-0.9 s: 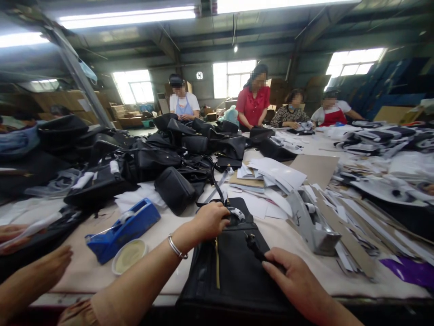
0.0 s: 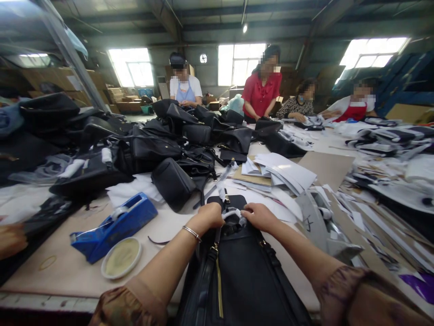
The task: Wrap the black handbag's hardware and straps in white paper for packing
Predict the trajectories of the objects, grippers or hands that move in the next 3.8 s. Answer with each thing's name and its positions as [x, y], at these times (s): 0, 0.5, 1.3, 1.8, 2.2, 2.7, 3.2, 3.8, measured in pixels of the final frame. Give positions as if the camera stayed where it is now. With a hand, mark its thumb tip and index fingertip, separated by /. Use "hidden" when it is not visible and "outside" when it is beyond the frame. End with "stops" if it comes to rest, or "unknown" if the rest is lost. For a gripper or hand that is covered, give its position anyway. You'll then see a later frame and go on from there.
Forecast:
left hand: [223, 223]/[219, 220] [224, 217]/[226, 206] [229, 214]/[229, 211] [230, 212]/[231, 211] [231, 211]/[231, 212] stops
right hand: [243, 212]/[244, 215] [240, 216]/[234, 216] [232, 205]/[230, 206] [230, 199]/[230, 208] [228, 204]/[226, 204] [227, 206]/[225, 204] [231, 207]/[231, 209] [236, 207]/[233, 210]

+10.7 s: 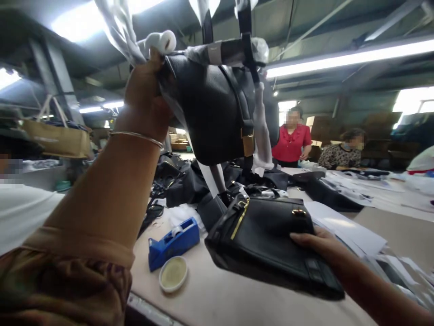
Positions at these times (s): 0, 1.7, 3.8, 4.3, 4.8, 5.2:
black handbag with gold zipper: [271, 243] [226, 192] stops
black handbag with white-wrapped straps: hidden [312, 271] outside [303, 319] [299, 305] [307, 309]

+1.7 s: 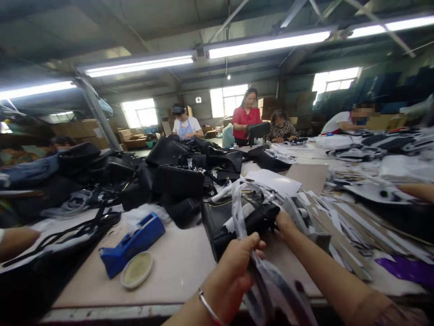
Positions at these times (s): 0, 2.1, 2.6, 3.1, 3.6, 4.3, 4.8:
black handbag with white-wrapped straps: [239, 220] [248, 260] [245, 256] [243, 248] [241, 247] [238, 240] [249, 255]
left hand: [255, 230]/[259, 237] [216, 155]/[216, 156] [227, 202]/[226, 206] unknown

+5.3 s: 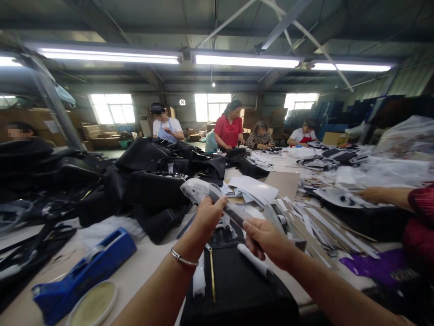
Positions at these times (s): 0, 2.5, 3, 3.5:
black handbag with white-wrapped straps: [236, 276] [238, 284] [235, 284] [230, 287]
left hand: [227, 196]/[226, 201] [220, 235]/[218, 233] [226, 242]/[229, 225] [217, 214]/[215, 215]

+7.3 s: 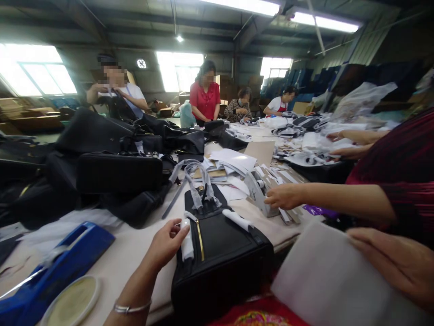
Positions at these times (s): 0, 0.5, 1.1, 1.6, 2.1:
white wrapping sheet: [336, 279] [222, 181] [197, 200] [193, 206] [193, 214]
left hand: [189, 225]/[183, 221] [190, 244]/[184, 239] [185, 247]/[179, 250] [178, 230]/[178, 231] [179, 240]/[179, 230]
right hand: [320, 216]/[308, 215] [231, 148]/[229, 149] [185, 169]/[182, 172] [190, 180]/[186, 171] [240, 219]/[235, 202]

